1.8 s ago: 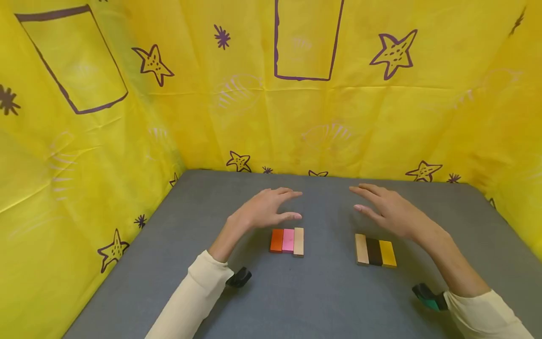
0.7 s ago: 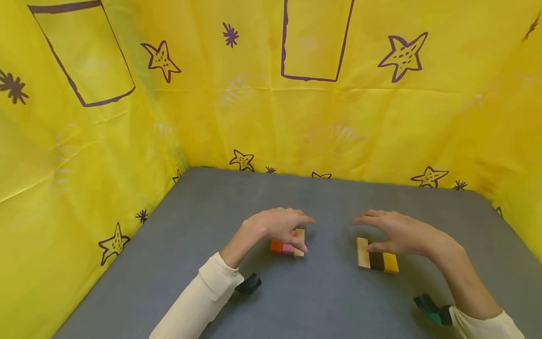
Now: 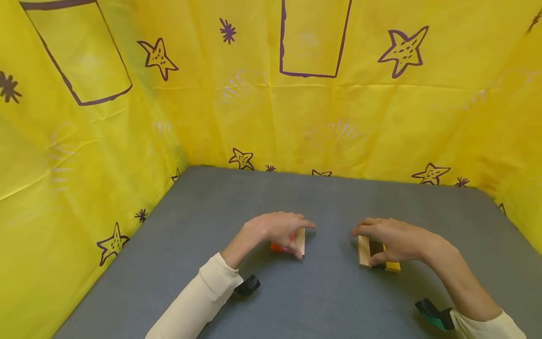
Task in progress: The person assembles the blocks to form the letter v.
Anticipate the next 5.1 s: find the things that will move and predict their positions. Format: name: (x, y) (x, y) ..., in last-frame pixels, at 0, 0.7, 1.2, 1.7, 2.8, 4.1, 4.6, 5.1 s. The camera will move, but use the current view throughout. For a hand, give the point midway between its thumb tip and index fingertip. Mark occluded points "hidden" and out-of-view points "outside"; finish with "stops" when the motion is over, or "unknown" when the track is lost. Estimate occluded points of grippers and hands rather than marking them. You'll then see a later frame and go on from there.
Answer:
pale natural wood block: (301, 242) (300, 242) (301, 242) (300, 243) (317, 260) (323, 262) stops
tan natural wood block: (364, 250) (364, 253) (364, 252) (361, 251) (352, 260) (346, 264) (343, 265) (342, 264)
left hand: (307, 245) (306, 247) (305, 247) (306, 246) (310, 271) (316, 272) stops
right hand: (356, 256) (355, 265) (354, 264) (353, 263) (348, 270) (344, 276) (343, 277) (340, 276)

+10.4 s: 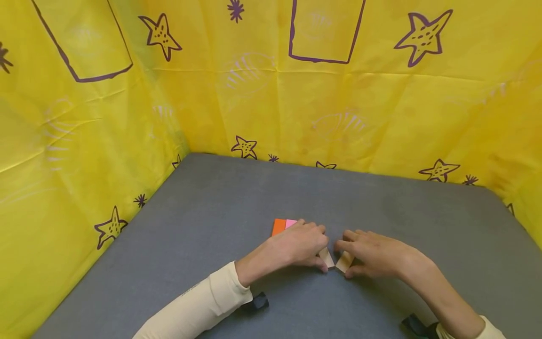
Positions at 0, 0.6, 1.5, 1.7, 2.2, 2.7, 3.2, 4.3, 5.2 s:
left hand: (321, 264) (328, 278) (321, 286) (321, 286) unknown
right hand: (341, 272) (347, 262) (376, 251) (378, 253) (382, 250) (380, 249) (379, 249) (372, 257) (373, 248)

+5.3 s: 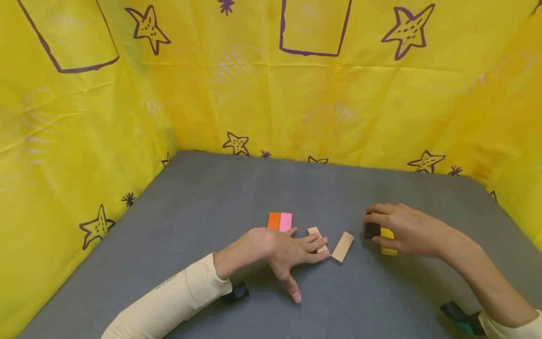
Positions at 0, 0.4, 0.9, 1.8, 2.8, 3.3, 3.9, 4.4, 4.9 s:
dark brown block: (372, 230) (365, 222) (356, 218) (353, 222) (353, 225) stops
right hand: (367, 234) (360, 225) (350, 222) (347, 228) (350, 229) (349, 232) stops

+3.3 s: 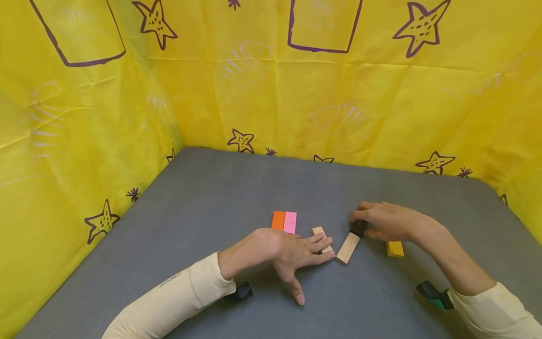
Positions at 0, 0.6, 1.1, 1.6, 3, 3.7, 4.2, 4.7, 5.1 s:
right hand: (356, 233) (355, 235) (354, 237) (354, 237) (354, 236) (361, 228) (372, 227) (384, 247) (388, 253)

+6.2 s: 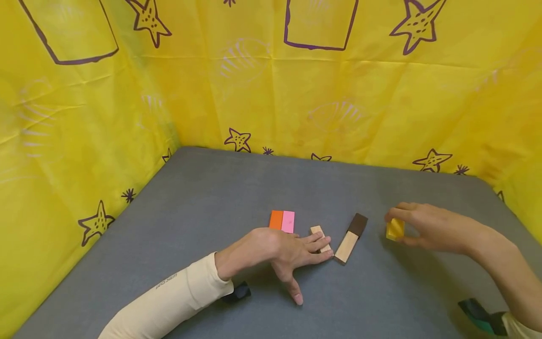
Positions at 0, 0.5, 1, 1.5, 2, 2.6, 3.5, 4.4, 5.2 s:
yellow block: (395, 230) (389, 216) (374, 205) (367, 205) (367, 211) stops
right hand: (391, 238) (385, 223) (370, 211) (363, 213) (366, 216) (361, 218) stops

